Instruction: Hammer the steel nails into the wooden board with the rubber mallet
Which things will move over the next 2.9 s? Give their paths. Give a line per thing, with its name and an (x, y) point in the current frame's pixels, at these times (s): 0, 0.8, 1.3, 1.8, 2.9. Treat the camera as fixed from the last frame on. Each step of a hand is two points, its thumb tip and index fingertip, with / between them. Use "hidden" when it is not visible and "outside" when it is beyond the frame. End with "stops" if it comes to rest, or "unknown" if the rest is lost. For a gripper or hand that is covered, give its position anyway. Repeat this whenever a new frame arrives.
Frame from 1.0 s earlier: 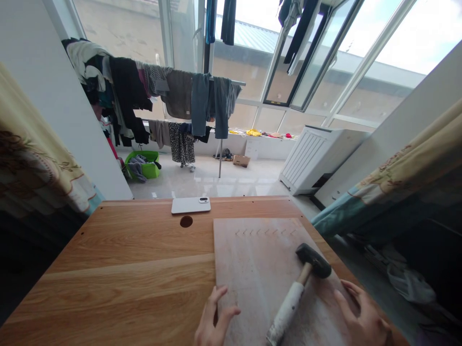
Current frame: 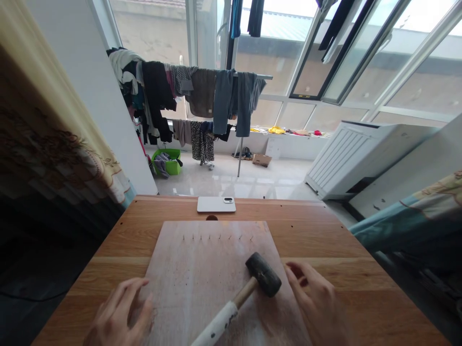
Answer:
right hand: (287, 269)/(283, 268) (244, 235)/(244, 238) (236, 234)/(239, 239) (224, 245)/(227, 249) (217, 231)/(217, 234)

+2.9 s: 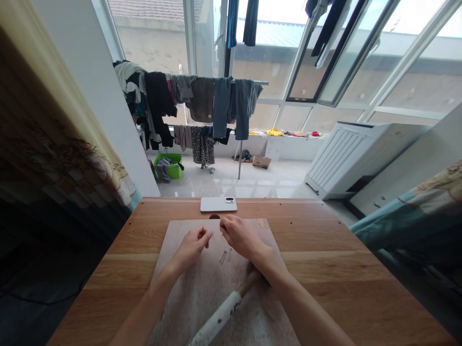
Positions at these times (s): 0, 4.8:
left hand: (214, 233)/(208, 240) (244, 277)/(251, 282)

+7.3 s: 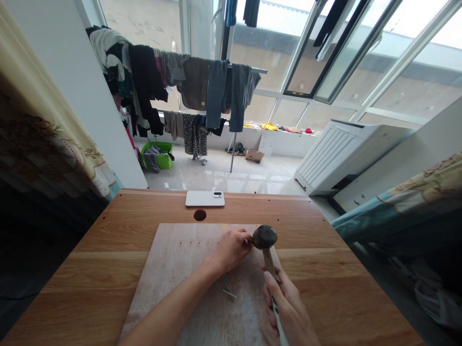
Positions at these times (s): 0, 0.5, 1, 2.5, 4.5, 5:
black rubber mallet: (267, 255) (275, 253) (273, 254) (275, 250) hidden (271, 268)
left hand: (249, 245)/(255, 248) (253, 245)/(255, 246) (253, 244)/(256, 246) (253, 245)/(256, 246) (231, 271)/(229, 264) (228, 269)/(232, 267)
right hand: (264, 269)/(263, 274) (271, 268)/(266, 265) (269, 269)/(264, 267) (270, 268)/(265, 263) unknown

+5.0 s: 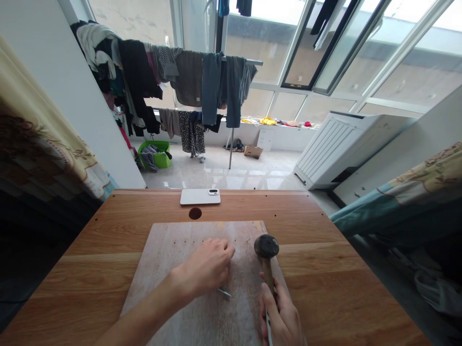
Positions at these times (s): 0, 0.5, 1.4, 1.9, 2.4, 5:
black rubber mallet: (266, 265) (266, 264) (268, 265) (265, 252) (250, 253) (256, 272)
steel nail: (230, 259) (236, 247) (235, 238) stops
left hand: (223, 267)/(227, 265) (228, 256)/(235, 256) (234, 242)/(238, 239) (234, 241)/(238, 243) (234, 241)/(238, 243) (222, 242)/(226, 238)
right hand: (263, 281)/(257, 275) (263, 281)/(258, 275) (266, 280)/(260, 273) (259, 271)/(256, 262) (246, 270)/(244, 267) (255, 289)/(248, 285)

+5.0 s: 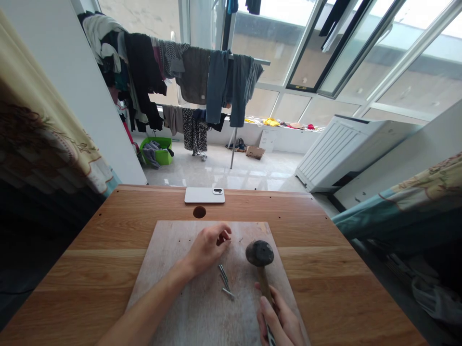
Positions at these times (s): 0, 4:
left hand: (227, 242)/(231, 238) (219, 241)/(219, 239)

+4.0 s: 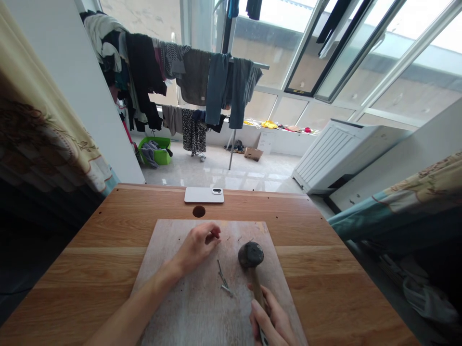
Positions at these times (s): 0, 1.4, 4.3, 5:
black rubber mallet: hidden (226, 252) (249, 273) (216, 249)
left hand: (218, 239)/(219, 238) (215, 238)/(222, 231) (209, 238)/(208, 242) (208, 237)/(211, 242)

